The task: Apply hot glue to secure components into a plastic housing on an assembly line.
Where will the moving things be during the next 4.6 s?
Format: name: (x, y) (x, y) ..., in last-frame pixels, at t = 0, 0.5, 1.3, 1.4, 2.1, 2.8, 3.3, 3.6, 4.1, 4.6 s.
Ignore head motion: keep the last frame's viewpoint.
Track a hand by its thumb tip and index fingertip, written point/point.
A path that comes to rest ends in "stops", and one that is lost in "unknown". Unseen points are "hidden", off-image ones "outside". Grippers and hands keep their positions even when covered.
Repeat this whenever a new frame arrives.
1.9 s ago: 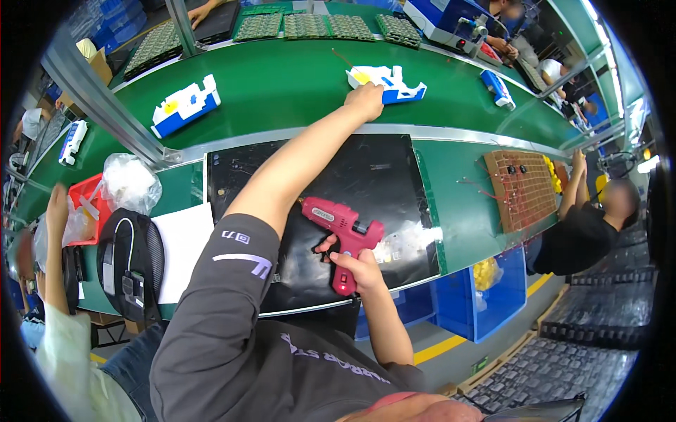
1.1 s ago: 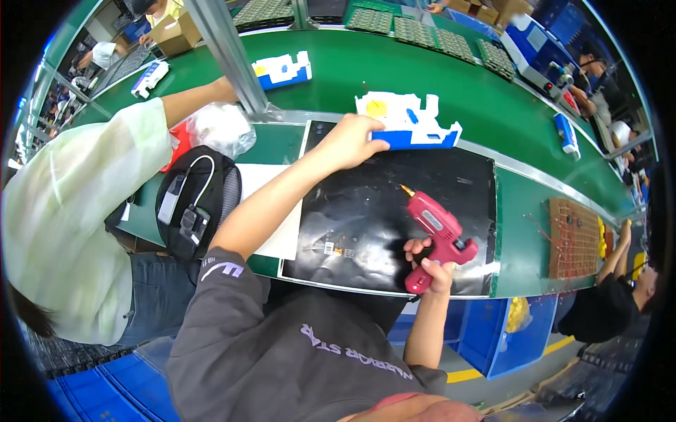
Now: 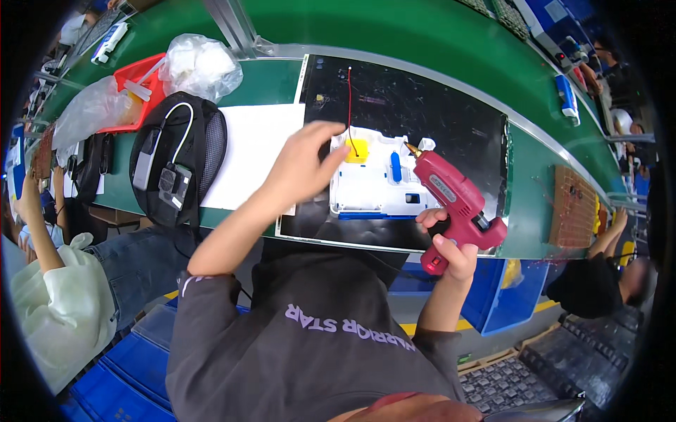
pink hot glue gun: (456, 197) (448, 194) (421, 190) (428, 188) (427, 184) (427, 178) stops
left hand: (347, 152)/(342, 135) (357, 136)/(355, 131) (355, 144)/(356, 140) (360, 144)/(360, 140) (366, 141)/(361, 139) stops
right hand: (438, 241)/(441, 213) (432, 234)/(435, 208) (415, 231)/(414, 212) (418, 232)/(417, 211) (420, 223)/(423, 198) stops

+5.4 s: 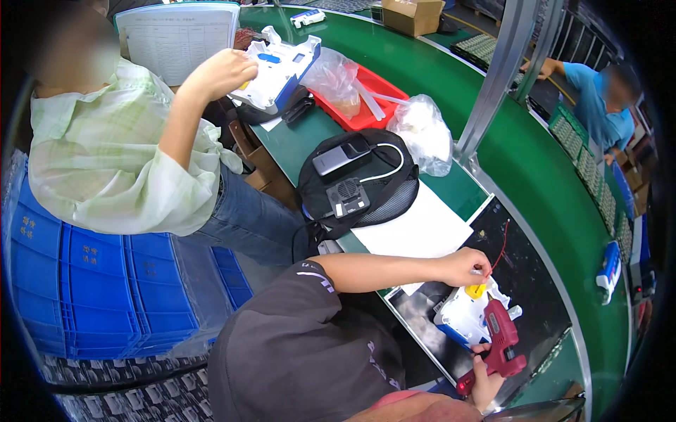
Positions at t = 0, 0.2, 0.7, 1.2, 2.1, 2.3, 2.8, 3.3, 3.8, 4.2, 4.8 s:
pink hot glue gun: (501, 334) (501, 334) (500, 334) (500, 336) (500, 335) (500, 335) (500, 335) (501, 335) (495, 338) (491, 344) (484, 340)
right hand: (476, 358)/(489, 344) (477, 359)/(490, 344) (476, 358)/(490, 344) (476, 359)/(491, 345) (476, 358)/(489, 345) (476, 358)/(489, 346) (476, 358)/(489, 346) (476, 358)/(491, 344) (469, 360)/(479, 349) (467, 364)/(477, 350) (463, 358)/(470, 352)

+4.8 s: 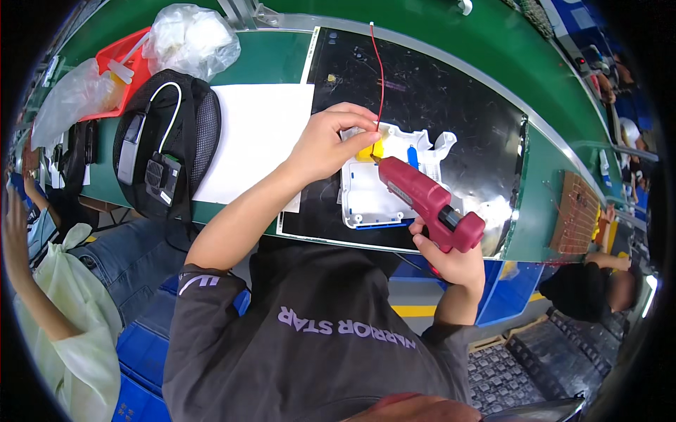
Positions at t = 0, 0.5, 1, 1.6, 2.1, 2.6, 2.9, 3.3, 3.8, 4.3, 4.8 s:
pink hot glue gun: (428, 202) (428, 201) (431, 201) (435, 202) (438, 203) (436, 201) (437, 199) (443, 205) (433, 211) (433, 212) (444, 213)
left hand: (373, 138)/(375, 132) (374, 139)/(375, 133) (376, 138)/(374, 133) (375, 140)/(374, 135) (375, 143)/(376, 141) (375, 147)/(376, 145) (375, 147)/(375, 146) (378, 147)/(377, 143) (382, 151)/(383, 145) unknown
right hand: (416, 239)/(419, 226) (416, 238)/(420, 226) (418, 240)/(423, 225) (422, 240)/(427, 223) (424, 241)/(429, 224) (424, 240)/(429, 223) (425, 239)/(430, 222) (427, 243)/(431, 227) (420, 248)/(425, 233) (419, 248)/(425, 236) (427, 252)/(432, 236)

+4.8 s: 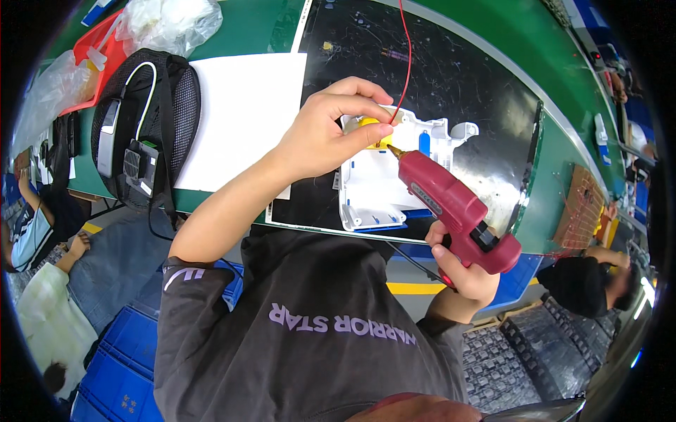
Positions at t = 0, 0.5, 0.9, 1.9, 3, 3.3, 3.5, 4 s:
pink hot glue gun: (455, 207) (451, 200) (451, 198) (456, 207) (523, 263) (511, 263) (514, 253) (498, 236)
white and blue plastic housing with yellow part and red wire: (393, 170) (393, 170) (393, 170) (393, 170) (423, 189) (436, 143) (423, 56) outside
left hand: (387, 133)/(389, 126) (386, 137)/(388, 129) (387, 138)/(388, 131) (380, 125)/(387, 108) (388, 107)/(389, 97) (380, 54)/(385, 47) outside outside
right hand: (433, 248)/(440, 232) (433, 246)/(440, 223) (433, 244)/(439, 222) (436, 254)/(439, 229) (483, 305)/(494, 278) (474, 305)/(485, 279) (475, 298)/(487, 269) (463, 279)/(473, 245)

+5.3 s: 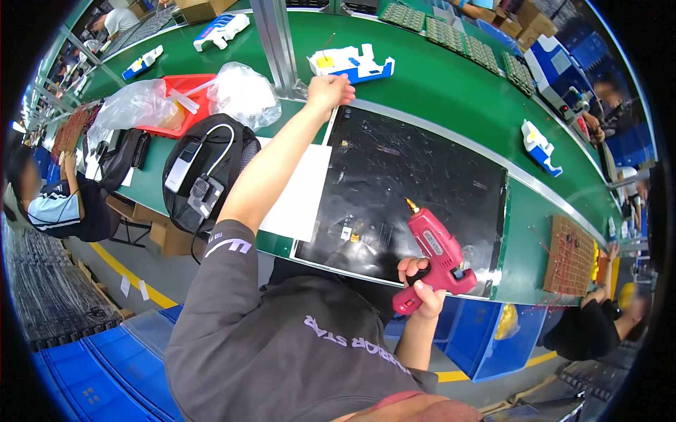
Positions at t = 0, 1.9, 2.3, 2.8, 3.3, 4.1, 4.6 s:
pink hot glue gun: (437, 251) (431, 232) (424, 230) (429, 235) (421, 226) stops
left hand: (346, 76)/(348, 84) (262, 275)/(259, 278) (275, 266)/(274, 262) (279, 250)/(279, 247) (288, 241)/(289, 238) (288, 237)/(288, 235) (285, 231)/(287, 233)
right hand: (418, 287)/(421, 262) (413, 258)/(417, 240) (408, 260)/(412, 240) (404, 258)/(409, 241) (403, 254)/(408, 236) (409, 251)/(413, 230) (409, 254)/(413, 233)

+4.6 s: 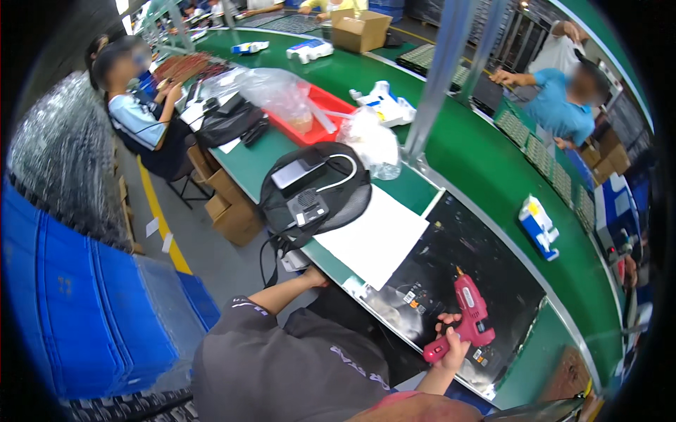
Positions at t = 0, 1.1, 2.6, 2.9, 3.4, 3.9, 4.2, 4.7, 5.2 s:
pink hot glue gun: (471, 311) (460, 309) (457, 309) (458, 310) (456, 309) (457, 309) (456, 310) (458, 310) (452, 308)
left hand: (338, 270)/(338, 273) (341, 269)/(342, 272) (318, 257)/(322, 260) (318, 259)/(322, 261) (323, 267)/(325, 263) (325, 262)/(328, 260) (321, 264)/(324, 259) (325, 285)/(323, 278) (326, 333)/(341, 320)
right hand: (449, 331)/(458, 316) (438, 326)/(445, 311) (436, 325)/(443, 313) stops

